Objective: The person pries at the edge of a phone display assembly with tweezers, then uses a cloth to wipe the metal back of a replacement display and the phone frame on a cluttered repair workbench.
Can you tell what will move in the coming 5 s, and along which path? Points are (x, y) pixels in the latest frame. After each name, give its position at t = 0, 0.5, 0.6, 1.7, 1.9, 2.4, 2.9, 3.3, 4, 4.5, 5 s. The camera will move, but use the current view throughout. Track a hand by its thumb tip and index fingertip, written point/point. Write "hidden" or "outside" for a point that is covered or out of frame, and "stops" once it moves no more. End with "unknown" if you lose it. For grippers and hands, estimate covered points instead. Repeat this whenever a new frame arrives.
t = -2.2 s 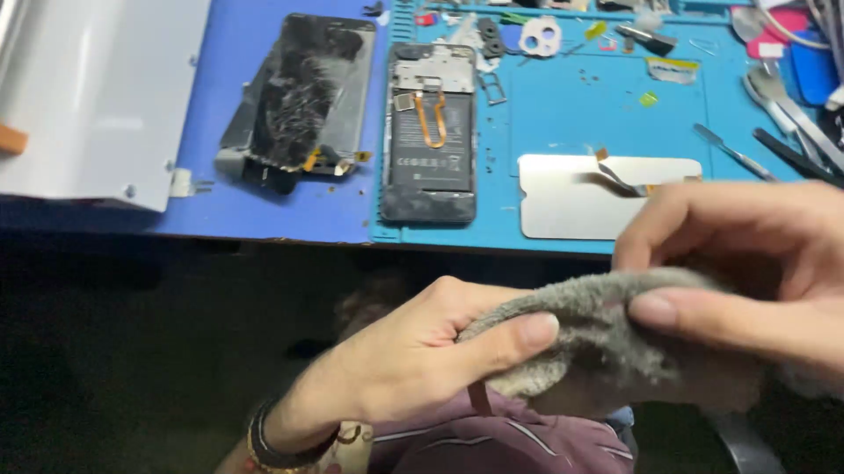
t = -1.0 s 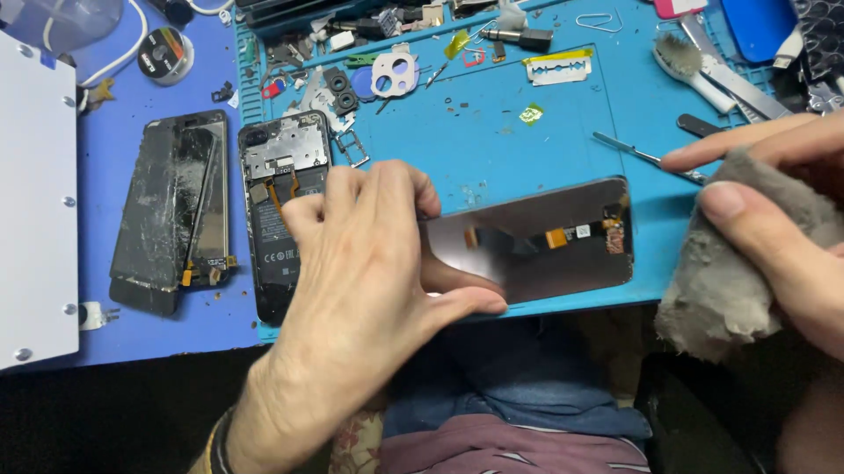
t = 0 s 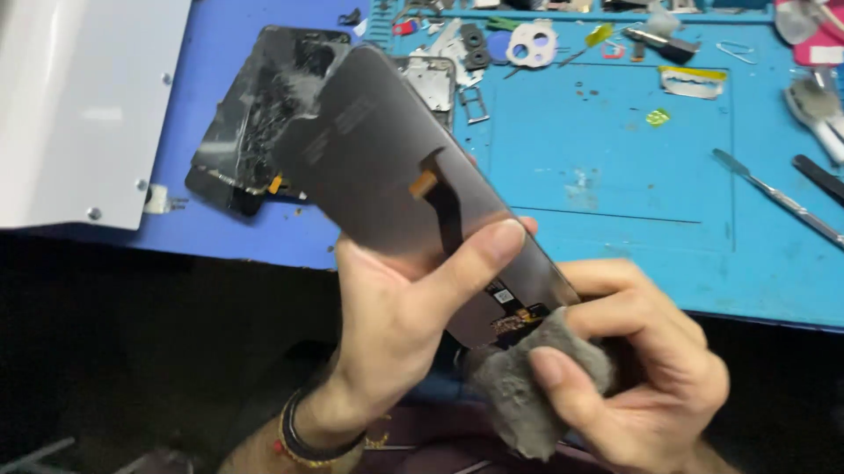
silver-backed phone display panel: (429, 204) (396, 203) (395, 212) (373, 208) (375, 207) (435, 254) (431, 260) (451, 278) (440, 263) (388, 229) (355, 213)
gray cloth rag: (530, 384) (491, 370) (490, 378) (462, 366) (461, 375) (542, 331) (548, 335) (563, 306) (548, 345) (493, 398) (500, 376)
left hand: (511, 230)/(490, 225) (416, 237)/(357, 137) (403, 239)/(344, 133) (356, 232)/(280, 122) (363, 231)/(301, 139) (403, 279)/(366, 173) (435, 267)/(373, 179) (461, 283)/(396, 196) (467, 292)/(407, 193) (395, 233)/(285, 142) (381, 230)/(285, 146)
right hand: (552, 349)/(565, 335) (519, 344)/(531, 343) (508, 350)/(524, 351) (455, 321)/(488, 327) (454, 326)/(486, 328) (520, 252)/(541, 248) (516, 272)/(533, 272) (524, 240)/(541, 242) (538, 255)/(550, 251) (466, 352)/(481, 331) (486, 325)/(498, 325)

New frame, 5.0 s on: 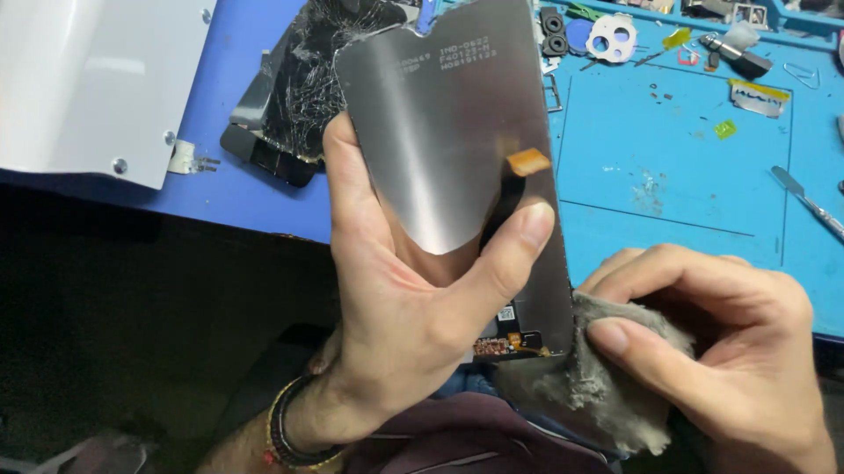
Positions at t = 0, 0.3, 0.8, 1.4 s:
silver-backed phone display panel: (464, 191) (481, 202) (597, 296) (675, 376)
gray cloth rag: (604, 375) (608, 353) (676, 363) (793, 374)
left hand: (538, 212)/(418, 105) (562, 225)/(447, 124) (653, 343)/(534, 152) (692, 317)/(706, 320)
right hand: (592, 322)/(596, 322) (592, 289)/(606, 290) (666, 283)/(677, 289) (819, 347)/(818, 337)

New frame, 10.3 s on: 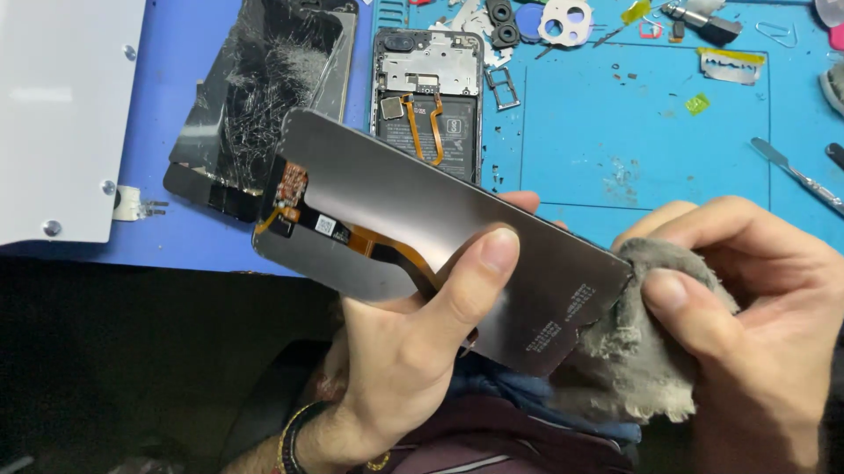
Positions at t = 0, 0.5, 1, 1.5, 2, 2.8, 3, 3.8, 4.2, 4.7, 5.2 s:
silver-backed phone display panel: (435, 240) (422, 223) (388, 235) (341, 210) (350, 213) (348, 199) (390, 212) (407, 212) stops
gray cloth rag: (646, 336) (625, 383) (593, 377) (587, 359) (564, 329) (594, 296) (635, 298) (639, 338) (610, 339) (639, 368) (645, 380)
left hand: (505, 240)/(509, 210) (515, 256)/(502, 289) (484, 262)/(465, 306) (417, 214)/(431, 195) (460, 247)/(451, 273) (429, 219)/(433, 186) (468, 239)/(472, 205) (498, 248)/(490, 266) (506, 260)/(493, 281) (506, 262)/(498, 259) (510, 259)/(494, 262)
right hand: (650, 275)/(651, 272) (613, 327)/(611, 322) (570, 305)/(585, 315) (671, 322)/(664, 309) (552, 285)/(564, 270) (726, 266)/(680, 281) (734, 284)/(712, 269) (651, 306)/(647, 289) (635, 313)/(611, 310) (635, 306)/(625, 304) (614, 312)/(604, 316)

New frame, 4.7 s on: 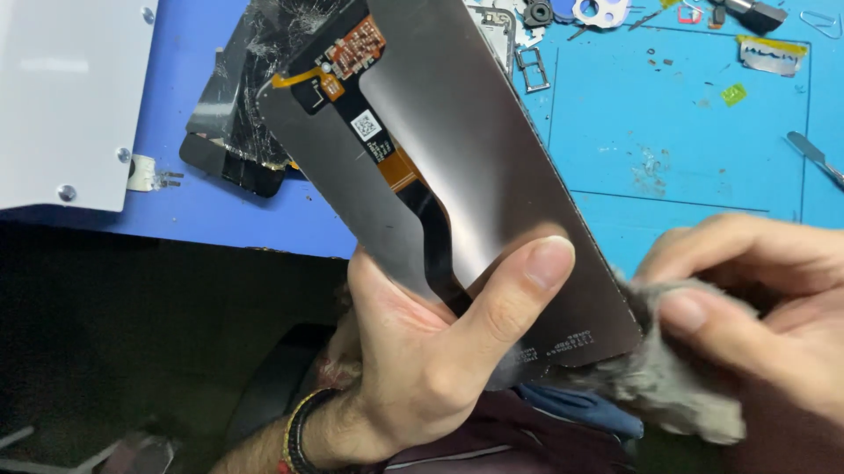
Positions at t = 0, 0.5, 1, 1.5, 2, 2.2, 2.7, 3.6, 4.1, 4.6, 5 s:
silver-backed phone display panel: (451, 191) (451, 185) (450, 185) (457, 187) (465, 201) (490, 234) (563, 291) (711, 261) (699, 234) (754, 319) (715, 281)
gray cloth rag: (666, 362) (675, 374) (682, 368) (682, 366) (676, 356) (681, 361) (712, 321) (842, 282) (783, 288) outside (815, 244)
left hand: (553, 243)/(539, 241) (555, 241)/(533, 245) (557, 243)/(531, 261) (557, 243)/(523, 271) (563, 248)/(571, 251) (576, 273)/(580, 265) (640, 311)/(636, 288) (773, 237)/(734, 196) (770, 170)/(721, 187) (813, 248)/(783, 214) (775, 228)/(739, 246)
right hand: (666, 298)/(653, 297) (645, 304)/(632, 308) (690, 302)/(667, 299) (642, 315)/(627, 313) (628, 310)/(628, 314) (635, 315)/(635, 316) (650, 278)/(665, 283) (796, 222)/(806, 215) (761, 290)/(778, 289) (803, 198)/(812, 198) (773, 246)/(793, 243)

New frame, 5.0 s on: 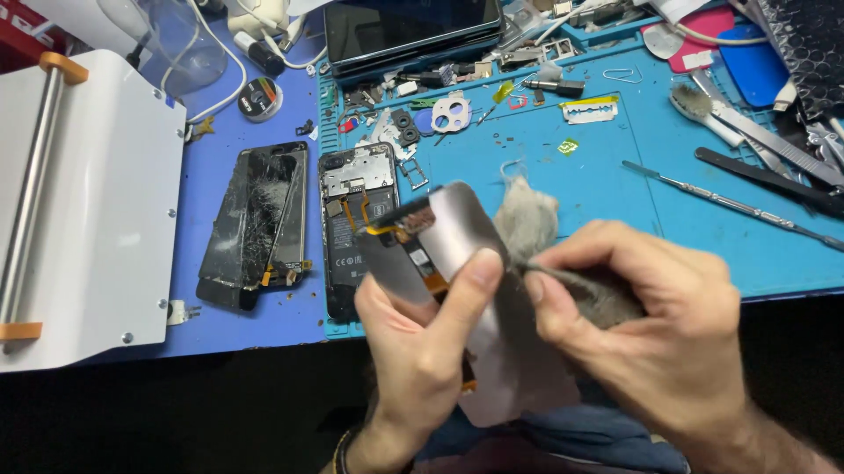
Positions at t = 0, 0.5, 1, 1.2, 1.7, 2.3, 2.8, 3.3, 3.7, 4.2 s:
silver-backed phone display panel: (475, 309) (463, 301) (418, 276) (449, 295) (423, 287) (384, 263) (430, 291) (514, 331) (532, 351) (545, 368)
gray cloth rag: (561, 263) (555, 271) (515, 247) (538, 253) (512, 250) (573, 334) (572, 298) (600, 250) (574, 218) (641, 259)
left hand: (497, 265)/(492, 281) (467, 245)/(471, 240) (422, 223)/(410, 215) (448, 236)/(441, 227) (423, 234)/(404, 214) (368, 202)/(342, 161) (446, 239)/(445, 236) (526, 276)/(525, 265) (573, 324)/(571, 299) (579, 349)/(569, 298)
right hand: (534, 272)/(548, 266) (514, 258)/(525, 253) (494, 265)/(507, 259) (489, 235)/(504, 232) (487, 262)/(501, 258) (542, 309)/(555, 314) (527, 279)/(538, 278) (552, 225)/(570, 227) (598, 190)/(616, 190) (735, 244)/(718, 233)

